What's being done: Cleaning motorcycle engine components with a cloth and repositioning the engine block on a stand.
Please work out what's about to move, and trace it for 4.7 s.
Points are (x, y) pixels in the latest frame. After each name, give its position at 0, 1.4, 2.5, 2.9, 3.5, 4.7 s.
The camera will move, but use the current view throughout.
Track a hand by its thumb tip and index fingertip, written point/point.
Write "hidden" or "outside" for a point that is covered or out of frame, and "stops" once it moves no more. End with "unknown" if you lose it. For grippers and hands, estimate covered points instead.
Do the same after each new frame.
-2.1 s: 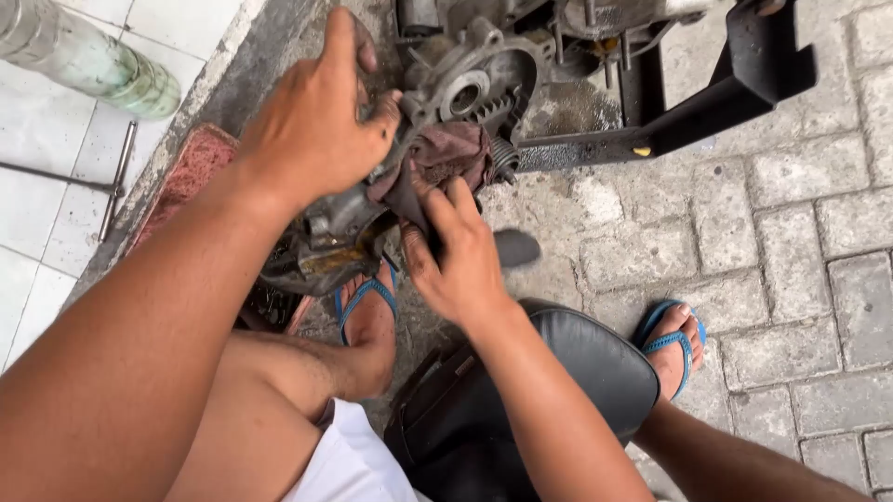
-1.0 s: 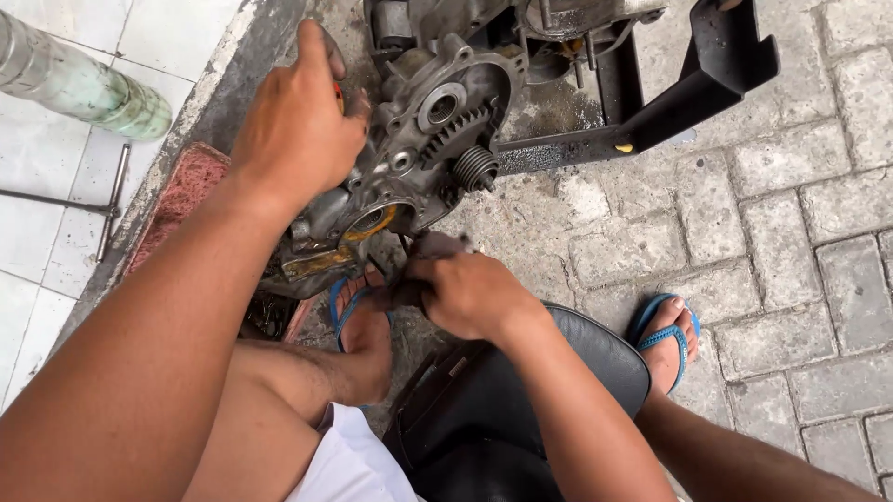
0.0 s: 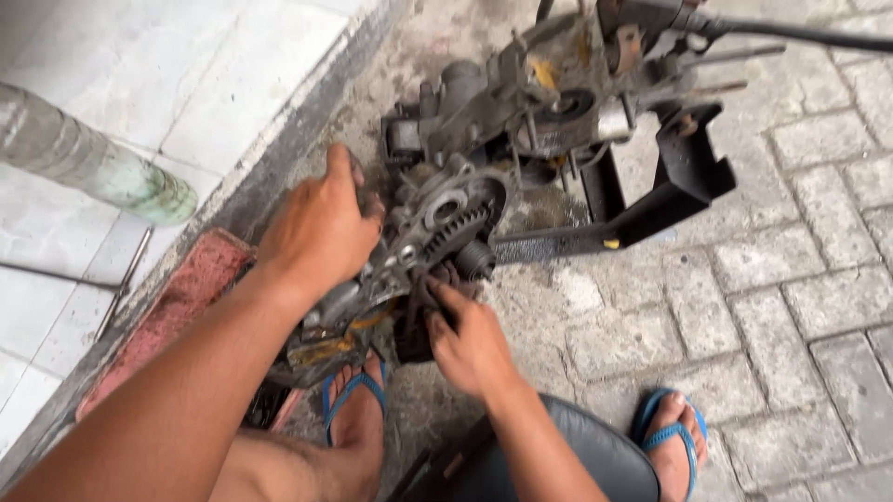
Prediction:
dark maroon oily rag: (426, 307) (447, 256) (411, 279) (383, 285) (398, 338) (328, 393)
grey crankcase half with gear and spring: (398, 268) (392, 273) (377, 254) (379, 248) (379, 262) (387, 270)
left hand: (377, 209)/(360, 188) (374, 221)/(365, 189) (352, 225)/(364, 199) (359, 226)/(371, 211) (341, 223)/(371, 206) (343, 221)/(366, 211)
right hand: (433, 313)/(421, 278) (469, 259)/(493, 203) (396, 303)/(403, 272) (350, 352)/(336, 323) (373, 420)/(349, 395) (316, 454)/(278, 427)

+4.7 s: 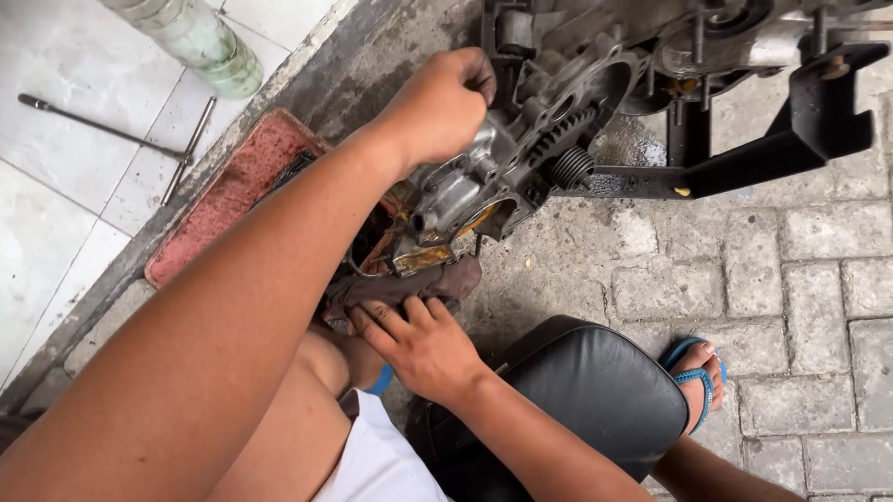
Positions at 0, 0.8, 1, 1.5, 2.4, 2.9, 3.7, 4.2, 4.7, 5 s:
dark maroon oily rag: (402, 289) (411, 289) (425, 273) (467, 285) (474, 276) (475, 244) (462, 262) (448, 224) (508, 220) (494, 211)
left hand: (457, 114)/(487, 106) (455, 116)/(482, 109) (452, 118)/(483, 111) (458, 115)/(478, 110) (462, 130)/(488, 108) (453, 130)/(485, 105) (454, 133)/(479, 106) (459, 125)/(480, 102) (457, 131)/(480, 102) (485, 138)/(482, 93)
right hand: (388, 341)/(356, 311) (424, 317)/(414, 279) (434, 307)/(430, 275) (496, 293)/(497, 255) (482, 254)/(494, 239) (477, 242)/(495, 216) (493, 258)/(503, 241) (396, 272)/(436, 216) (487, 229)/(516, 207) (499, 214)/(517, 201)

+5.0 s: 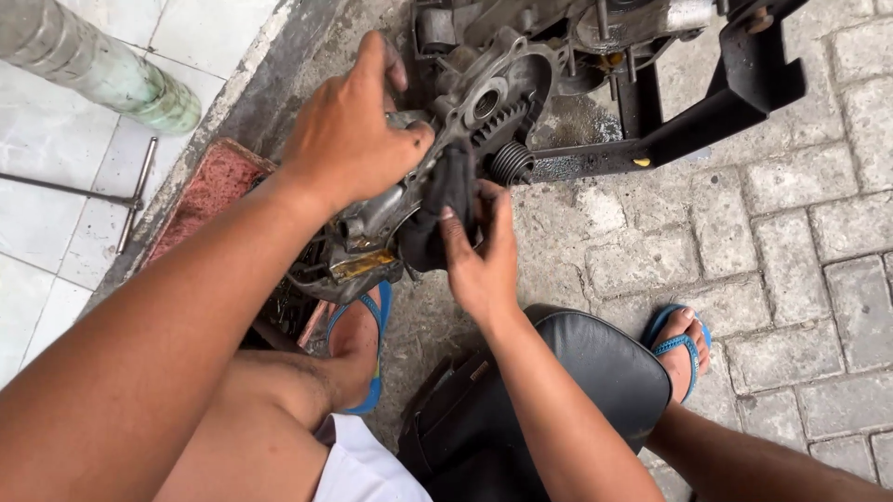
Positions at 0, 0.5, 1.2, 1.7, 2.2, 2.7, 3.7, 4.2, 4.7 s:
dark maroon oily rag: (440, 209) (444, 204) (438, 204) (427, 190) (471, 233) (460, 219) (537, 250) (506, 202) (511, 215)
grey crankcase half with gear and spring: (419, 170) (416, 163) (414, 162) (434, 149) (434, 166) (440, 169) stops
left hand: (413, 137)/(401, 91) (389, 144)/(404, 97) (395, 109)/(399, 77) (405, 128)/(398, 82) (399, 131)/(400, 91) (405, 137)/(408, 98) (399, 150)/(411, 101) (415, 149)/(411, 117) (412, 154)/(407, 122)
right hand: (443, 211)/(462, 195) (453, 204)/(466, 175) (450, 218)/(454, 188) (403, 248)/(408, 201) (504, 223)/(524, 223) (469, 238)/(480, 210) (584, 248)/(596, 232) (502, 166)/(530, 168) (504, 165)/(533, 178)

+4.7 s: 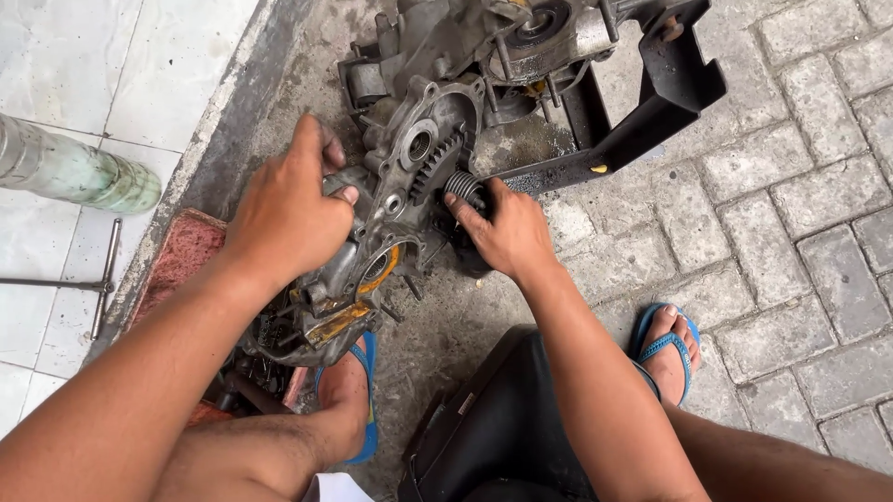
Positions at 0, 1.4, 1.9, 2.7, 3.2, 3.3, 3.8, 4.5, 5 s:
dark maroon oily rag: (467, 248) (456, 208) (454, 157) (426, 281) (450, 295) (460, 295) (458, 263) (445, 265) (438, 292)
left hand: (348, 212)/(339, 182) (345, 212)/(343, 178) (348, 211)/(348, 181) (340, 207)/(341, 174) (346, 206)/(342, 176) (347, 207)/(344, 180) (331, 226)/(344, 171) stops
right hand: (450, 203)/(485, 208) (447, 180)/(494, 128) (451, 183)/(476, 125) (394, 314)/(401, 288) (454, 300)/(467, 293) (474, 271)/(482, 270) (463, 295)/(460, 289) (439, 278)/(442, 221) (446, 282)/(448, 231)

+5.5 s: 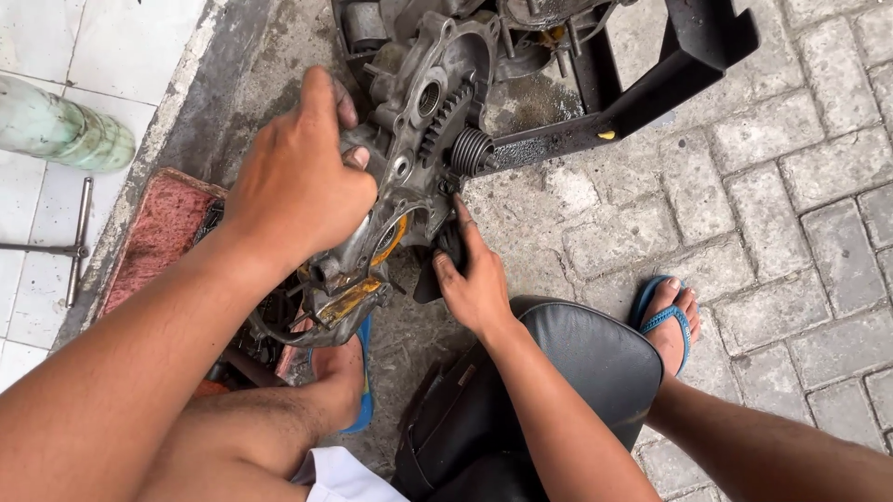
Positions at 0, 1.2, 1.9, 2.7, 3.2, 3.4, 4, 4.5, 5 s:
dark maroon oily rag: (440, 258) (448, 254) (446, 254) (483, 208) (468, 219) (464, 246) (447, 259) stops
right hand: (442, 259)/(458, 192) (455, 239)/(463, 195) (453, 240)/(463, 195) (492, 228)/(506, 210) (499, 241)/(492, 221) (478, 255)/(471, 223) (454, 269)/(475, 252) (484, 251)/(485, 242) (512, 206)/(492, 249)

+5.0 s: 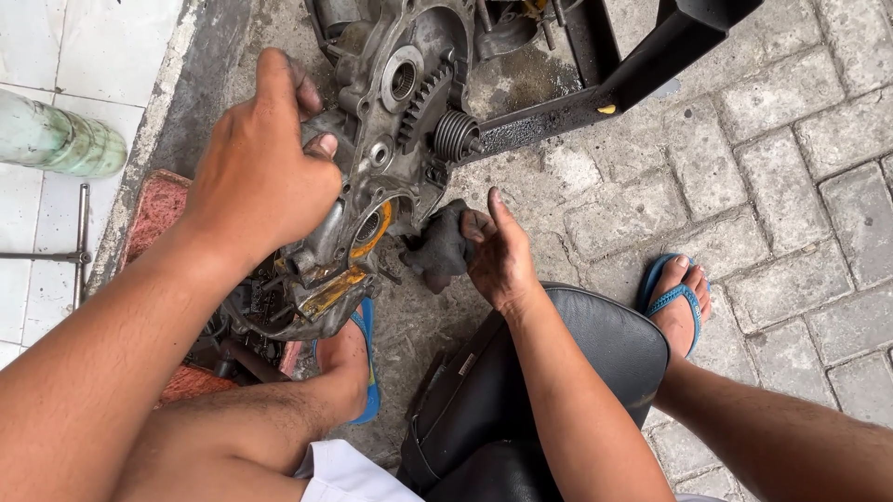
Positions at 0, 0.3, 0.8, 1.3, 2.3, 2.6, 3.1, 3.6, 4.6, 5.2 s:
dark maroon oily rag: (440, 245) (426, 165) (431, 167) (478, 97) (603, 34) (531, 62) (498, 4) outside (500, 170) (488, 106)
grey crankcase half with gear and spring: (371, 173) (355, 180) (362, 188) (368, 173) (360, 174) (361, 171) (362, 174) (372, 180) (368, 178) (365, 174)
left hand: (312, 165)/(313, 109) (314, 162)/(314, 108) (309, 177)/(318, 118) (336, 167)/(327, 134) (330, 156)/(319, 125) (322, 160)/(314, 126) (312, 159)/(312, 124) (317, 166)/(319, 129) (323, 160)/(316, 128) (318, 156)/(312, 130)
right hand: (497, 191)/(480, 237) (466, 180)/(461, 123) (428, 232)/(396, 186) (490, 117)/(526, 42) (693, 43)/(707, 6) (549, 63)/outside (484, 55)/outside (489, 94)/(501, 3) (527, 134)/(509, 127) outside/(495, 22)

